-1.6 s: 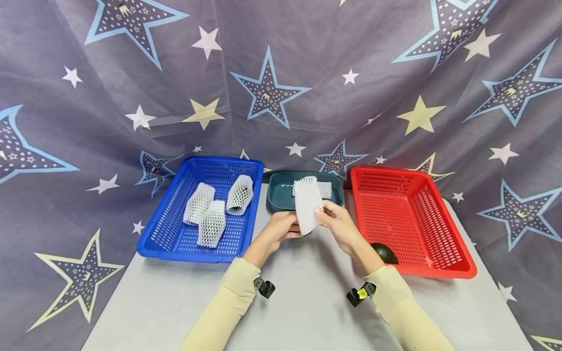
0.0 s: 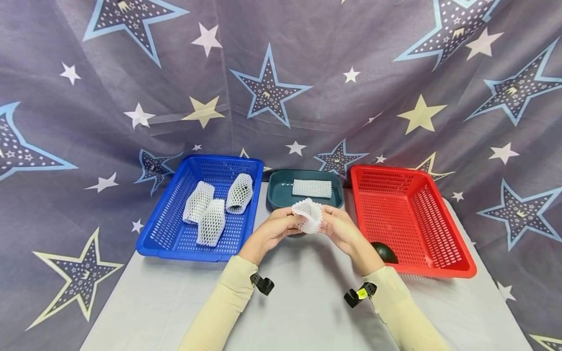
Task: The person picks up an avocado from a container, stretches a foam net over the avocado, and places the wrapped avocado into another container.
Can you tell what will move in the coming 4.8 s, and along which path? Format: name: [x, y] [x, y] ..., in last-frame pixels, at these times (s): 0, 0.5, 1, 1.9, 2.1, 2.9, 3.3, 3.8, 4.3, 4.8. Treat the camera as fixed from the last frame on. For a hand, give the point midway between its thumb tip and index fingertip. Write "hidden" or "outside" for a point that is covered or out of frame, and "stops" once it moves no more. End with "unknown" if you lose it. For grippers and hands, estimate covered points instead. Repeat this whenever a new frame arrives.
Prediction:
white foam net sleeve: [308, 215] [318, 212] [317, 218] [307, 219] [305, 219] [298, 219] [305, 221] [303, 226] stops
left hand: [299, 216] [295, 207] [295, 215] [285, 214] [282, 214] [276, 214] [286, 221] [283, 225] stops
right hand: [306, 210] [317, 213] [317, 225] [307, 222] [304, 223] [301, 220] [309, 223] [307, 228] [308, 231] [310, 233]

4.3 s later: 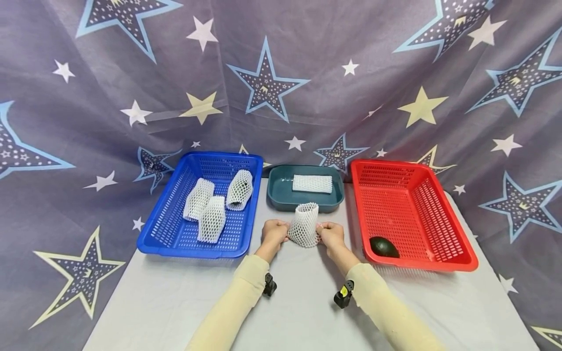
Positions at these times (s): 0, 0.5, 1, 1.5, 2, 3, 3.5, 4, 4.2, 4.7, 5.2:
white foam net sleeve: [304, 225] [304, 226] [305, 226] [305, 218] [309, 206] [306, 201] [277, 188] [237, 182] [229, 181] [223, 191] [226, 201]
dark green avocado: [302, 232] [302, 232] [303, 231] [304, 225] [307, 213] [305, 214] [269, 207] [224, 198] [219, 195] [214, 203] [218, 210]
left hand: [283, 225] [283, 226] [285, 222] [287, 219] [292, 208] [291, 207] [271, 196] [232, 189] [222, 187] [214, 196] [215, 206]
right hand: [308, 226] [310, 228] [307, 228] [305, 224] [307, 211] [304, 209] [280, 198] [254, 202] [246, 214] [240, 228] [241, 230]

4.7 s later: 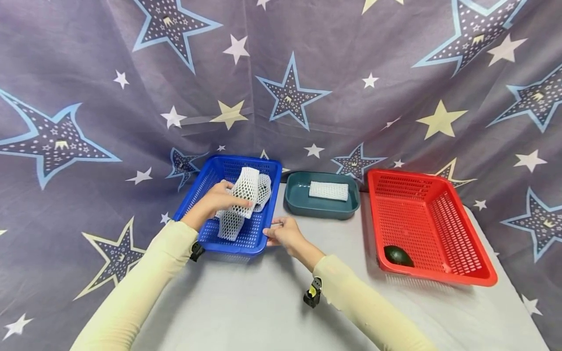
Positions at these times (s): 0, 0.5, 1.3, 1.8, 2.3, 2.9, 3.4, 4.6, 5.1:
white foam net sleeve: [245, 191] [247, 200] [250, 207] [251, 213] [254, 217] stops
dark green avocado: [243, 195] [245, 203] [249, 209] [250, 214] [254, 218] stops
left hand: [236, 195] [237, 205] [238, 210] [238, 214] [243, 215] [244, 220] [242, 219] [244, 206] [300, 189]
right hand: [259, 227] [259, 228] [259, 229] [259, 228] [260, 228] [260, 228] [260, 228] [268, 220] [321, 178]

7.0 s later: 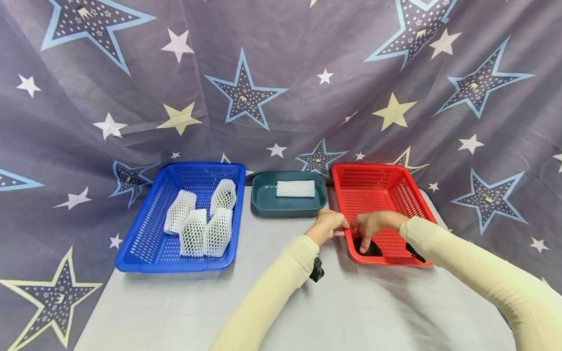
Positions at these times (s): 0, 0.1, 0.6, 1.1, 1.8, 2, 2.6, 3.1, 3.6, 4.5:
dark green avocado: [369, 248] [368, 248] [366, 247] [366, 247] [362, 190] [355, 180] [320, 183] [303, 190] [297, 195] [295, 209]
left hand: [338, 223] [339, 223] [337, 223] [339, 224] [337, 222] [330, 211] [300, 182] [285, 188] [281, 192] [279, 206]
right hand: [347, 241] [348, 242] [351, 248] [352, 246] [348, 186] [344, 174] [314, 178] [299, 185] [298, 190] [296, 205]

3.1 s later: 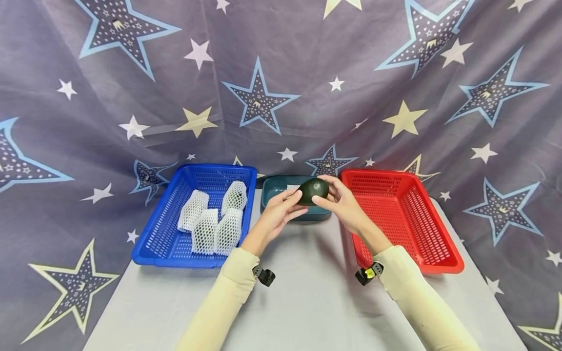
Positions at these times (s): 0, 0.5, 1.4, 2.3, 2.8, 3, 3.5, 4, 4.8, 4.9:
dark green avocado: [313, 192] [306, 196] [304, 211] [299, 233] [299, 238] stops
left hand: [295, 191] [290, 194] [289, 208] [286, 231] [286, 236] stops
right hand: [309, 188] [307, 192] [305, 207] [299, 230] [299, 234] [299, 236] [297, 235] [299, 193] [301, 188] [302, 189]

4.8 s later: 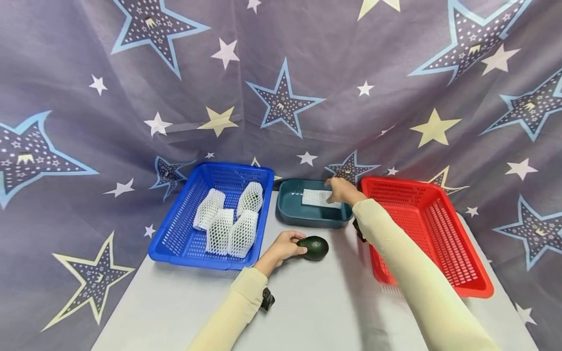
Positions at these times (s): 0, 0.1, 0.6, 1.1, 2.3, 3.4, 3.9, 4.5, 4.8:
dark green avocado: [313, 248] [313, 248] [312, 247] [312, 246] [311, 240] [309, 234] hidden hidden hidden
white foam net sleeve: [320, 198] [319, 198] [317, 199] [316, 202] [333, 190] [333, 207] [325, 215] [321, 221] [321, 222]
left hand: [299, 243] [299, 244] [299, 243] [298, 243] [297, 236] [295, 227] [307, 224] [307, 231] [307, 232]
right hand: [319, 193] [319, 194] [322, 201] [323, 206] [335, 197] [331, 216] [323, 226] [318, 232] [317, 234]

